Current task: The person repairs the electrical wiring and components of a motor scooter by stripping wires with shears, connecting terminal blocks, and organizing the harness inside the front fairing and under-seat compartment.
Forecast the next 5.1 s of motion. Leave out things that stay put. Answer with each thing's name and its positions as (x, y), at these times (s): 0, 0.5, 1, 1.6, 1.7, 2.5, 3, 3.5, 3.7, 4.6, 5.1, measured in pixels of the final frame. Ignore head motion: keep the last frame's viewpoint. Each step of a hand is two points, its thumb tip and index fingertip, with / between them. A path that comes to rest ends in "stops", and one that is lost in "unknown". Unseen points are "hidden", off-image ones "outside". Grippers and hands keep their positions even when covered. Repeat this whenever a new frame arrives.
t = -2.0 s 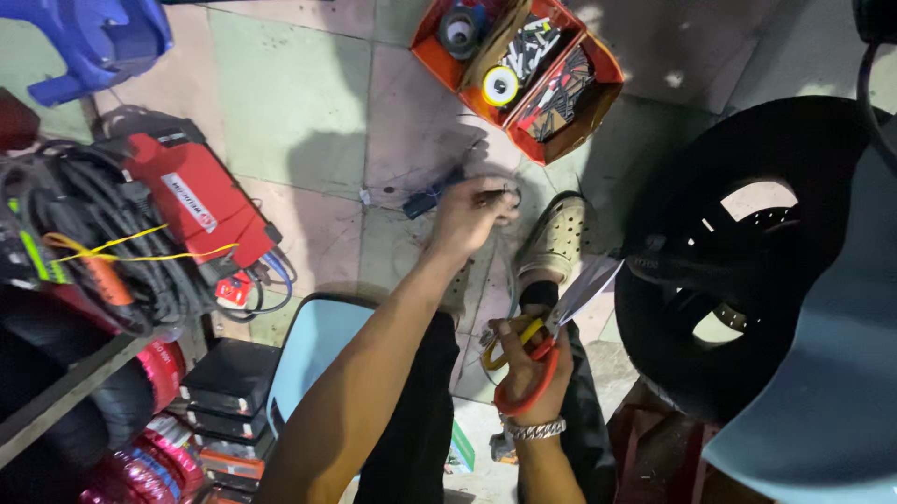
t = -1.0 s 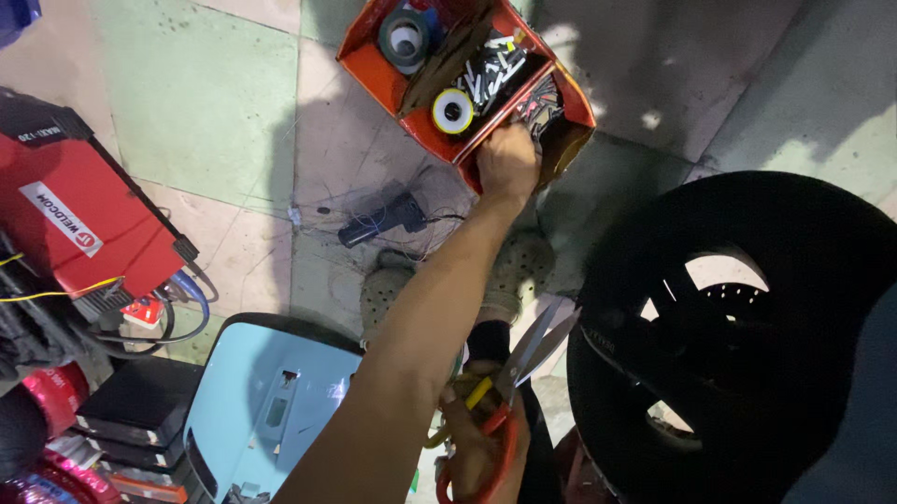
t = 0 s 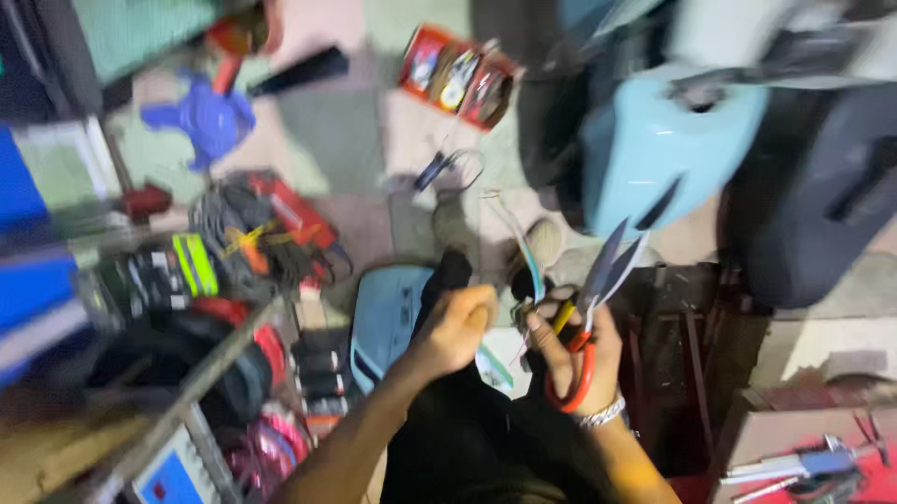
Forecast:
scissors with orange and yellow handles: (584, 311) outside outside hidden hidden outside outside outside outside hidden hidden
multicolored wire pigtail with white connector: (524, 249) (882, 436) outside hidden hidden hidden hidden hidden hidden hidden hidden
short thin pink wire: (564, 233) outside hidden hidden hidden outside hidden hidden hidden hidden hidden
left hand: (482, 313)/(482, 327) outside/(817, 495) outside unknown
right hand: (532, 328)/(552, 304) (858, 498)/(873, 475) outside unknown

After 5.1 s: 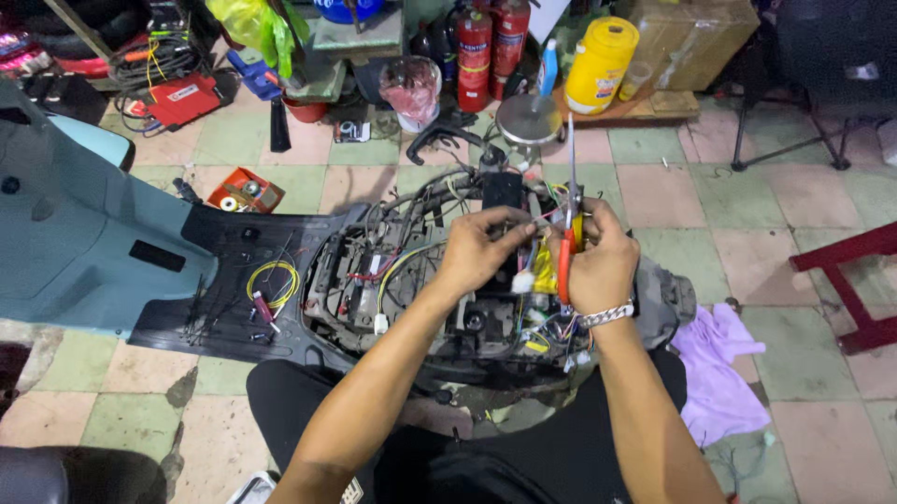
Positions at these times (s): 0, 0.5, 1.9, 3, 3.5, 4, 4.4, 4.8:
scissors with orange and yellow handles: (570, 227) (585, 187) (557, 202) (560, 202) (581, 213) (567, 210) (560, 206) (558, 205)
multicolored wire pigtail with white connector: (533, 258) (539, 246) (533, 258) (506, 255) (525, 259) (523, 264) stops
short thin pink wire: (541, 218) (544, 201) (533, 204) (520, 182) (519, 220) (508, 237) stops
left hand: (526, 228)/(523, 221) (537, 219)/(536, 211) (526, 211)/(528, 207) (513, 199)/(515, 200) (504, 239)/(484, 237) (509, 179)/(516, 167) (517, 183)/(515, 168) (517, 182)/(514, 176)
right hand: (554, 230)/(575, 206) (550, 202)/(569, 183) (534, 226)/(544, 199) (526, 215)/(542, 199) (544, 224)/(563, 207) (532, 225)/(547, 206) (528, 226)/(542, 204) (522, 224)/(538, 204)

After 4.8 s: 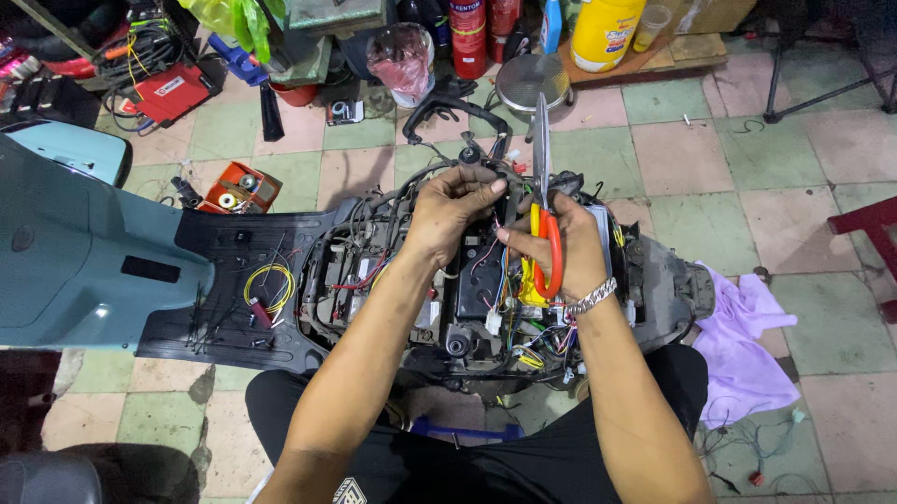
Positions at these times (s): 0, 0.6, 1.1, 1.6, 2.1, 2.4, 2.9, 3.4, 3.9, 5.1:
scissors with orange and yellow handles: (544, 213) (543, 209) (548, 213) (571, 220) (569, 220) (572, 219) (563, 228) (539, 238) (555, 237) (509, 447)
multicolored wire pigtail with white connector: (503, 283) (502, 281) (501, 283) (505, 281) (505, 284) (508, 285) (507, 287) (514, 281) (517, 289) (451, 474)
left hand: (497, 187)/(494, 178) (500, 192)/(496, 181) (501, 209)/(488, 199) (499, 251)/(496, 230) (507, 252)/(503, 232) (513, 256)/(511, 243) (515, 247)/(515, 236) (514, 219)/(509, 223) (490, 247)/(481, 239) (442, 414)/(436, 402)
right hand: (504, 236)/(521, 211) (503, 236)/(521, 210) (509, 237)/(525, 211) (538, 246)/(556, 209) (535, 249)/(554, 213) (538, 247)/(558, 214) (532, 251)/(551, 212) (515, 245)/(536, 209) (523, 250)/(544, 217) (479, 468)/(516, 422)

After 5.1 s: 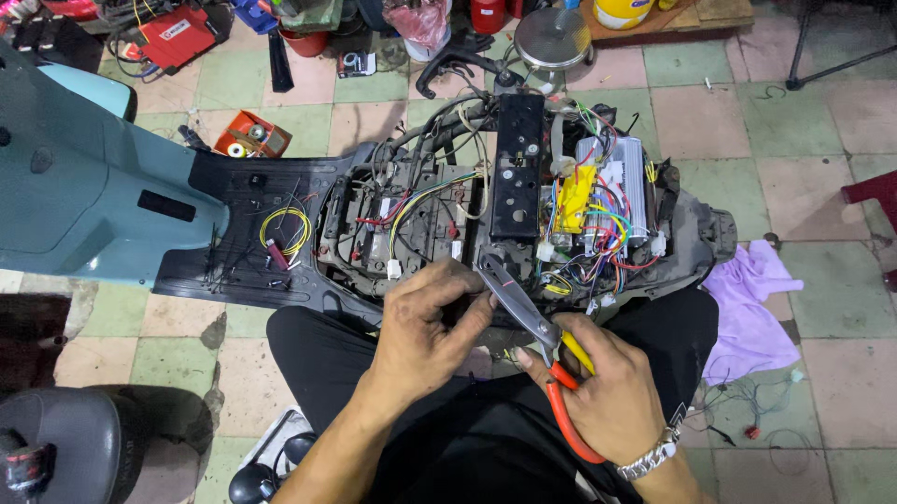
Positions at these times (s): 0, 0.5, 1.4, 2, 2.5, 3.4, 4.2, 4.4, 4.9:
scissors with orange and yellow handles: (549, 343) (550, 360) (528, 366) (528, 351) (521, 347) (526, 368) (684, 220) (648, 215) (647, 211)
multicolored wire pigtail with white connector: (499, 356) (491, 349) (481, 351) hidden hidden hidden hidden hidden hidden
short thin pink wire: hidden (493, 295) (475, 290) (474, 283) hidden hidden hidden hidden hidden
left hand: (491, 301)/(485, 291) (484, 304)/(484, 301) (460, 295)/(468, 302) (464, 285)/(473, 295) (469, 297)/(464, 307) (471, 301)/(470, 307) (473, 300)/(476, 306) (475, 298)/(477, 304) (536, 242)/(535, 236)
right hand: (519, 361)/(556, 321) (520, 373)/(528, 360) (495, 370)/(508, 356) (497, 366)/(527, 330) (497, 356)/(520, 334) (496, 372)/(501, 366) (667, 240)/(697, 212) (635, 229)/(662, 202) (641, 218)/(671, 199)

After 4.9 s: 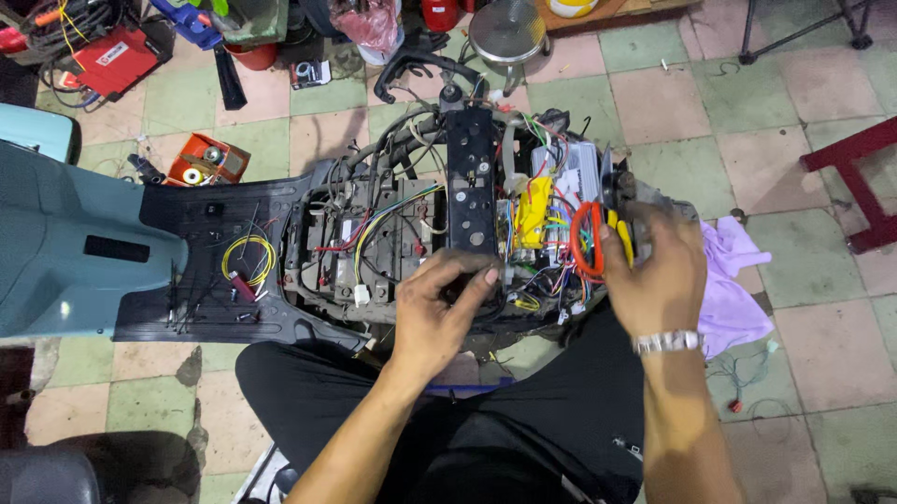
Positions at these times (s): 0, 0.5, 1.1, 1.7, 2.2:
scissors with orange and yellow handles: (603, 224) hidden hidden hidden (597, 247)
left hand: (490, 272)/(488, 265) (505, 208)/(500, 185) (521, 179)/(511, 159) (522, 179)/(520, 169) (517, 188)/(516, 177)
right hand: (597, 233)/(625, 210) (535, 202)/(533, 193) (539, 179)/(538, 177) (533, 182)/(532, 176) (536, 173)/(537, 174)

